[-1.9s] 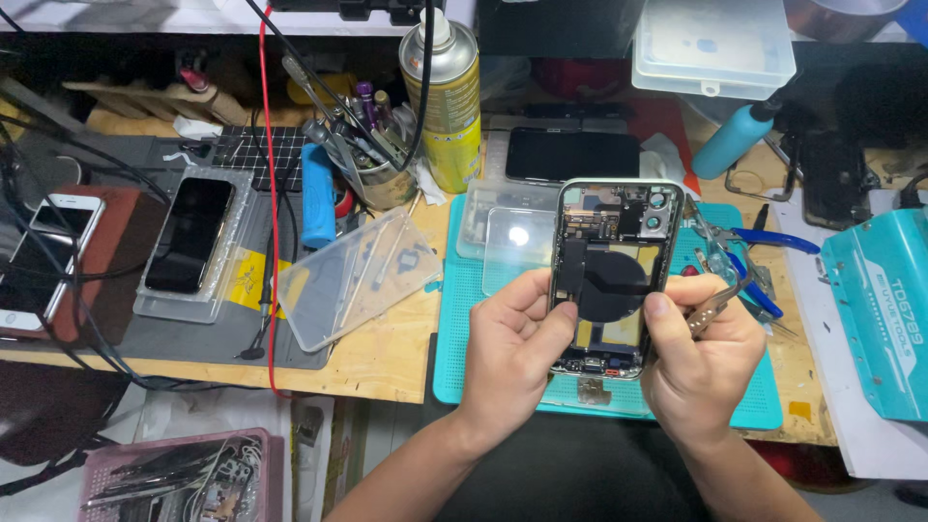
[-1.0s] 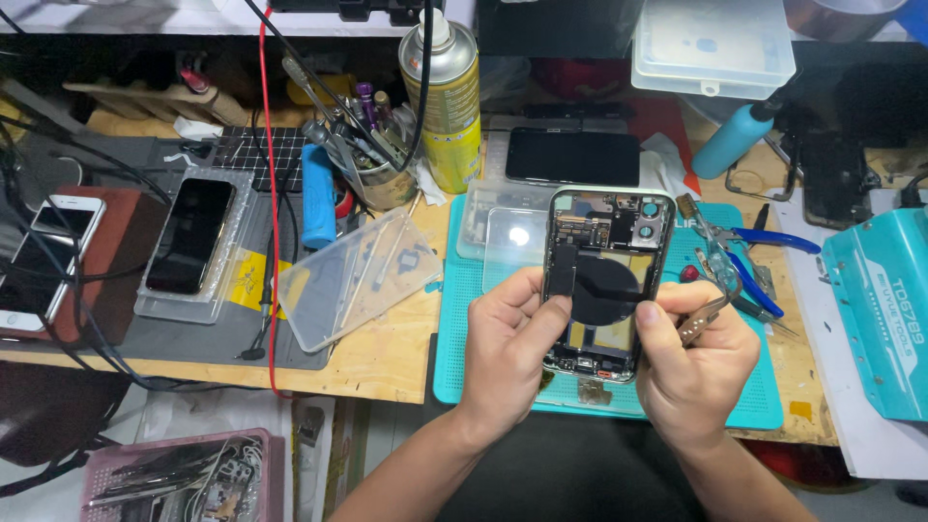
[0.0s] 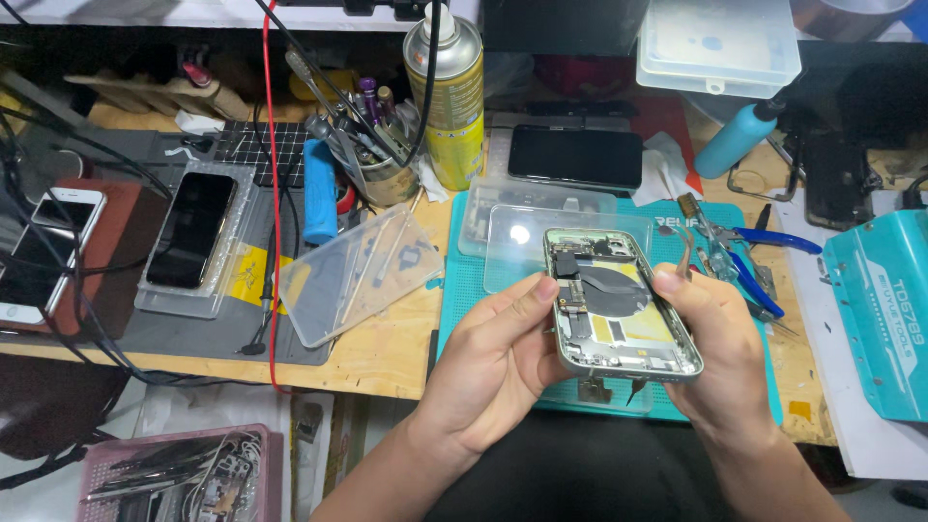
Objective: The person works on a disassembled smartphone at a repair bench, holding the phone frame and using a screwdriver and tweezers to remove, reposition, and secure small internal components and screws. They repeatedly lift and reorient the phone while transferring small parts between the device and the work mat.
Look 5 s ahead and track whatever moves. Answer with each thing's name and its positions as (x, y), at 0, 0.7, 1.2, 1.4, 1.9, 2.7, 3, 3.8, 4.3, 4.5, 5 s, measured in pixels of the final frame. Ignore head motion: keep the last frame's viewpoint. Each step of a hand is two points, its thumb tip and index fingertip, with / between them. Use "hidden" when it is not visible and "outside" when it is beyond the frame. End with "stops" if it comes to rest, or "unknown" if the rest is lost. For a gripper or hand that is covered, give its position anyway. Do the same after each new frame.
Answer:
opened smartphone frame: (616, 302) (605, 263) (604, 266) (603, 266) (581, 293) (586, 292) (575, 274) (565, 255) (568, 341) (571, 342) (530, 320)
curved metal tweezers: (676, 290) (681, 308) (683, 306) (685, 304) (671, 325) (677, 320) (665, 318) (686, 302) (668, 306) (670, 302) (702, 301)
left hand: (543, 278)/(592, 276) (555, 314)/(570, 267) (565, 338)/(571, 271) (563, 336)/(568, 267) (547, 285)/(560, 251) (554, 294)/(573, 295) (539, 279)/(564, 267) (566, 313)/(520, 168) (568, 326)/(581, 304) (564, 329)/(574, 262) (525, 306)/(546, 249)
right hand: (677, 277)/(643, 290) (641, 305)/(631, 302) (646, 300)/(637, 305) (648, 300)/(640, 306) (632, 320)/(624, 321) (641, 315)/(626, 314) (634, 310)/(618, 310) (671, 286)/(665, 304) (618, 324)/(609, 302) (612, 315)/(609, 288) (669, 278)/(643, 276)

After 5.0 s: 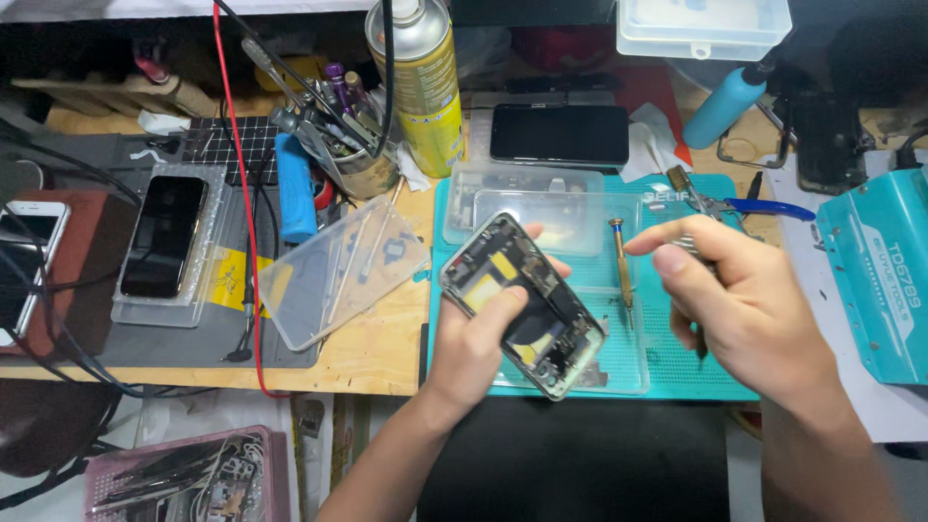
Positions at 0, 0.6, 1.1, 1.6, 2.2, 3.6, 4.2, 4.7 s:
opened smartphone frame: (523, 306) (426, 285) (458, 284) (458, 281) (438, 287) (524, 307) (528, 309) (533, 318)
curved metal tweezers: (696, 276) (582, 275) (594, 287) (597, 296) hidden (591, 287) stops
left hand: (517, 292)/(535, 232) (408, 263)/(431, 214) (444, 262)/(469, 213) (446, 257)/(470, 207) (424, 261)/(448, 216) (542, 308)/(545, 289) (551, 310)/(540, 279) (553, 319)/(558, 286)
right hand: (662, 254)/(636, 252) (581, 286)/(589, 273) (585, 287)/(613, 299) (589, 310)/(622, 314) (572, 266)/(548, 234) (666, 342)/(642, 365) (662, 355)/(652, 379) (691, 294)/(682, 328)

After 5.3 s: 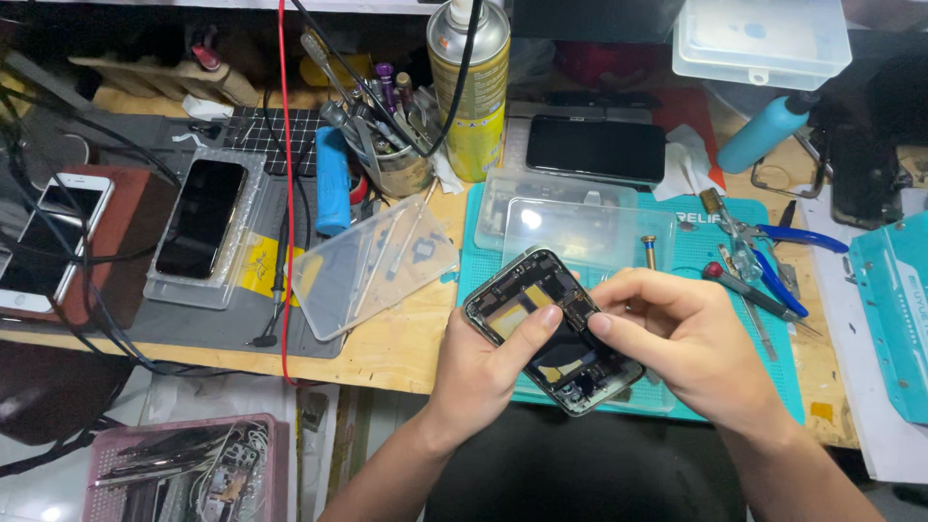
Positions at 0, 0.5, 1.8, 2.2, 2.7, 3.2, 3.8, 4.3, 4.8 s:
opened smartphone frame: (554, 331) (571, 337) (592, 337) (575, 313) (618, 325) (586, 260) (584, 307) (594, 324) (600, 331)
left hand: (549, 313)/(564, 291) (536, 303)/(544, 278) (601, 418)/(556, 272) (515, 337)/(541, 251) (557, 321)/(568, 302) (591, 326)/(586, 265) (559, 347)/(575, 325) (566, 363)/(585, 335) (563, 376)/(598, 350)
right hand: (599, 321)/(587, 310) (604, 319)/(595, 314) (612, 372)/(617, 291) (648, 347)/(622, 297) (678, 287)/(696, 221) (626, 310)/(629, 283) (641, 340)/(636, 317) (620, 370)/(627, 329) (632, 368)/(633, 341)

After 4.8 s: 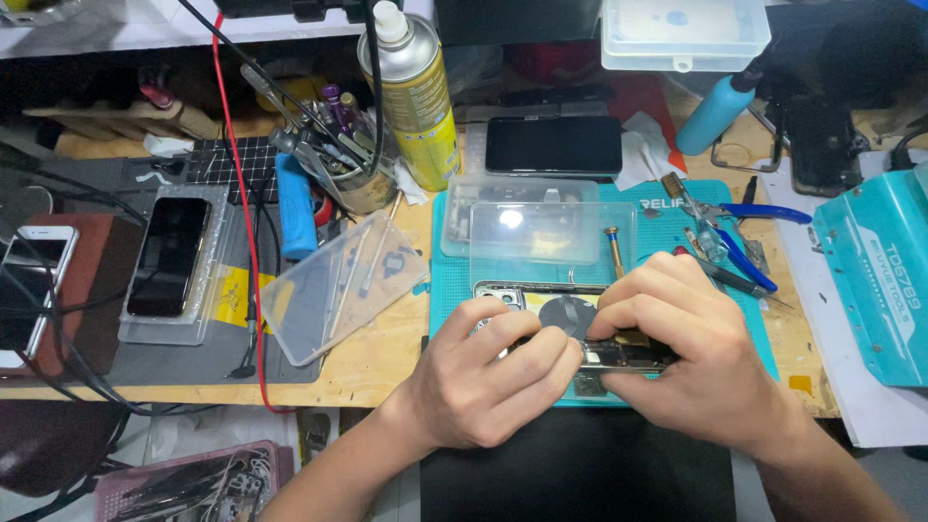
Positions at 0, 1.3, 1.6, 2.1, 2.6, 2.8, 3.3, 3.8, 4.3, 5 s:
left hand: (541, 375)/(571, 346) (537, 383)/(563, 352) (546, 387)/(563, 353) (539, 383)/(563, 353) (541, 389)/(555, 352) (544, 392)/(559, 355) (537, 394)/(564, 363) (539, 393)/(568, 357) (539, 393)/(563, 363) (537, 390)/(561, 360)
right hand: (611, 359)/(606, 333) (610, 368)/(597, 334) (609, 374)/(594, 338) (612, 376)/(598, 340) (607, 372)/(594, 346) (606, 357)/(597, 354) (616, 375)/(612, 356) (617, 377)/(611, 348) (615, 384)/(607, 351) (616, 370)/(607, 349)

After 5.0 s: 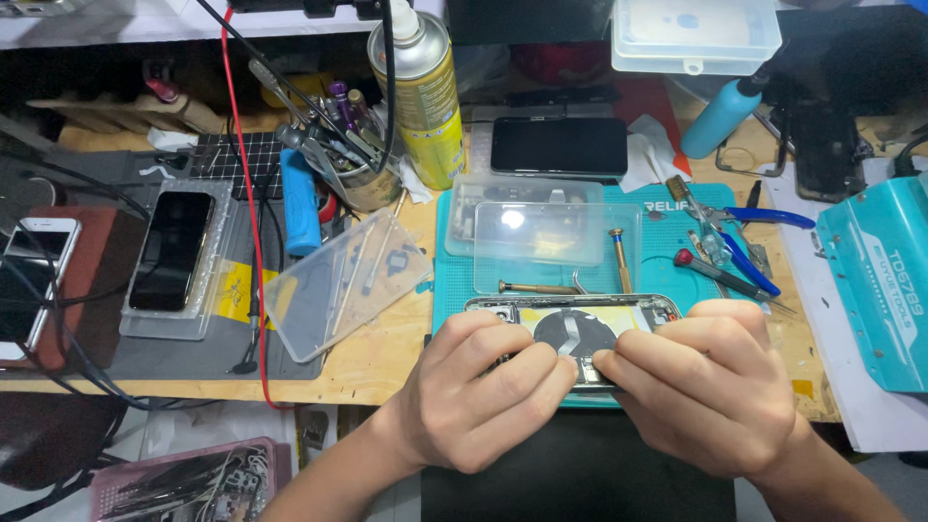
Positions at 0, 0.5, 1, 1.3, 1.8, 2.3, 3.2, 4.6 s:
opened smartphone frame: (573, 338) (572, 333) (571, 327) (576, 323) (575, 328) (582, 327) (579, 321) (589, 263)
left hand: (540, 390)/(565, 360) (539, 394)/(568, 363) (544, 388)/(577, 350) (546, 389)/(575, 349) (550, 390)/(571, 350) (554, 391)/(575, 350) (549, 376)/(573, 334) (554, 320)/(563, 274)
right hand: (619, 371)/(611, 350) (611, 368)/(615, 344) (607, 369)/(610, 342) (612, 355)/(607, 338) (623, 357)/(623, 339) (628, 362)/(621, 340) (612, 348)/(616, 334) (678, 335)/(668, 290)

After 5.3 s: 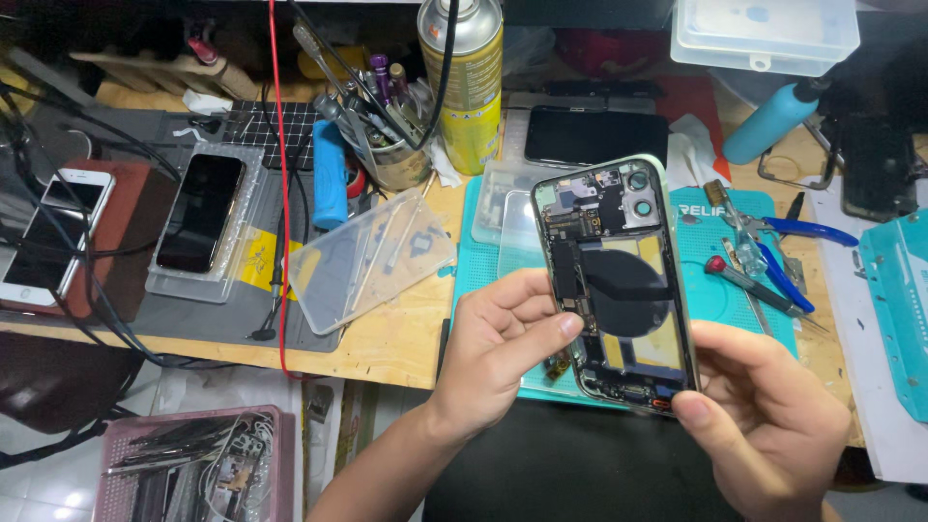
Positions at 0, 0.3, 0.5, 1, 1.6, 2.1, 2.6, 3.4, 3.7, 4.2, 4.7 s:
opened smartphone frame: (616, 284) (612, 274) (602, 283) (621, 268) (590, 283) (601, 303) (521, 241) (534, 235) (465, 228) (457, 249) (473, 251)
curved metal tweezers: hidden hidden hidden hidden (644, 341) (644, 341) (644, 341) (644, 341) (629, 328) (609, 311) (590, 230)
left hand: (571, 322)/(587, 287) (579, 322)/(582, 286) (587, 321)/(576, 289) (592, 328)/(589, 254) (560, 273)/(558, 294) (569, 268)/(596, 276) (494, 244)/(511, 225) (516, 236)/(536, 212) (444, 240)/(467, 209) (437, 262)/(458, 224) (430, 254)/(474, 226)
right hand: (688, 390)/(697, 325) (675, 368)/(682, 316) (652, 374)/(662, 326) (651, 350)/(646, 303) (668, 310)/(641, 275) (655, 324)/(634, 296) (649, 309)/(646, 290) (649, 292)/(660, 275) (569, 305)/(570, 292) (603, 328)/(629, 311) (621, 251)/(609, 239)

